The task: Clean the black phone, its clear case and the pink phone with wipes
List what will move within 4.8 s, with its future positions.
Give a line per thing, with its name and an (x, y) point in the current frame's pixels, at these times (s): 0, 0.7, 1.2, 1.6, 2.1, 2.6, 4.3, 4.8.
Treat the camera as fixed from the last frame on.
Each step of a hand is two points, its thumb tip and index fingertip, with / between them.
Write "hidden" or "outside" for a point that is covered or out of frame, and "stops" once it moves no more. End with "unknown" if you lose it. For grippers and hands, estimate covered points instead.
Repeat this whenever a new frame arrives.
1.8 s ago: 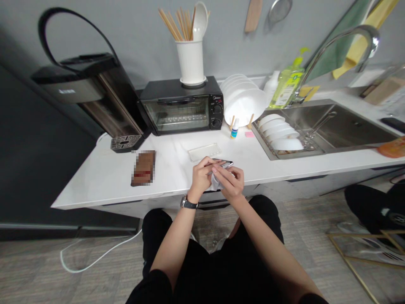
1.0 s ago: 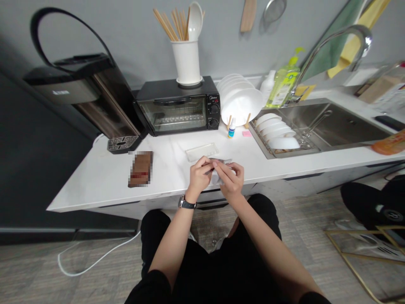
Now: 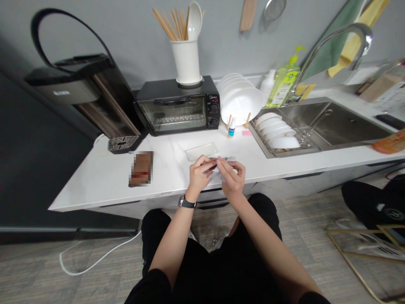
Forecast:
pink phone with black screen: (218, 162) (218, 165) (217, 163) (217, 165) (216, 164) (201, 160) (204, 169) (202, 167)
crumpled white wipe: (221, 171) (224, 170) (212, 176) (224, 170) (210, 179) (245, 157) (202, 157) (201, 180)
left hand: (215, 166)/(220, 163) (216, 166)/(221, 162) (215, 169)/(217, 169) (216, 166)/(221, 162) (215, 167)/(218, 168) (199, 155)/(195, 155) (195, 152)/(205, 151) (189, 154)/(198, 147)
right hand: (225, 171)/(219, 162) (236, 169)/(227, 157) (212, 177)/(208, 171) (236, 170)/(226, 160) (213, 177)/(207, 173) (247, 161)/(236, 147) (201, 154)/(198, 155) (198, 182)/(194, 183)

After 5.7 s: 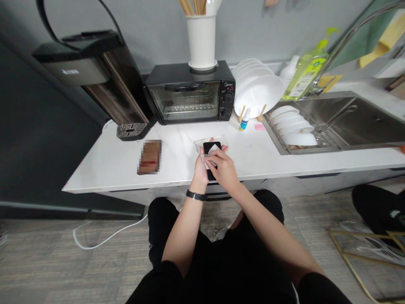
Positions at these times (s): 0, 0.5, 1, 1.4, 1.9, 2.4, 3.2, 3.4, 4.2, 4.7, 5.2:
crumpled white wipe: (211, 155) (221, 163) (210, 150) (215, 169) (220, 153) (207, 160) (215, 148) (208, 151) (220, 167) (211, 149) (208, 177)
right hand: (206, 159)/(202, 161) (221, 163)/(217, 162) (210, 145)/(206, 147) (212, 174)/(206, 175) (222, 149)/(217, 150) (207, 157)/(203, 161) (218, 145)/(214, 147) (209, 146)/(206, 149) (222, 163)/(217, 164) (212, 144)/(208, 145) (211, 177)/(206, 178)

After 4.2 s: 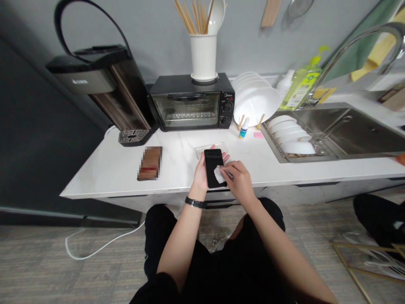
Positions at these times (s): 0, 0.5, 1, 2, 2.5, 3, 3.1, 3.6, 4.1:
crumpled white wipe: (220, 174) (211, 156) (208, 184) (207, 162) (220, 179) (212, 156) (211, 157) (214, 185) (216, 155)
left hand: (204, 152)/(215, 146) (207, 154)/(218, 149) (203, 154)/(213, 147) (208, 154)/(219, 150) (206, 153)/(216, 147) (209, 154)/(220, 150) (209, 155)/(220, 152) (204, 153)/(215, 147) (208, 153)/(220, 148)
right hand: (222, 171)/(217, 171) (212, 151)/(208, 153) (211, 185)/(206, 186) (209, 162)/(205, 165) (223, 177)/(219, 175) (215, 152)/(211, 153) (212, 154)/(208, 155) (217, 185)/(212, 184) (219, 151)/(216, 154)

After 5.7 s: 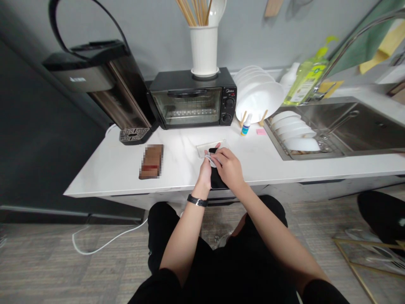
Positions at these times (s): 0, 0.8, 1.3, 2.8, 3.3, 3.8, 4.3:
pink phone with black screen: hidden (220, 168) (217, 165) (213, 174) (236, 174) (232, 164) (220, 164)
crumpled white wipe: (211, 159) (223, 157) (213, 170) (246, 160) stops
clear phone case: (211, 148) (211, 148) (211, 148) (211, 148) (213, 148) (216, 165) (214, 177)
right hand: (213, 157)/(209, 158) (226, 154)/(222, 154) (212, 172)/(206, 174) (217, 197)/(224, 173) (241, 185)/(227, 180) (232, 175)/(234, 166) (210, 172)/(226, 170)

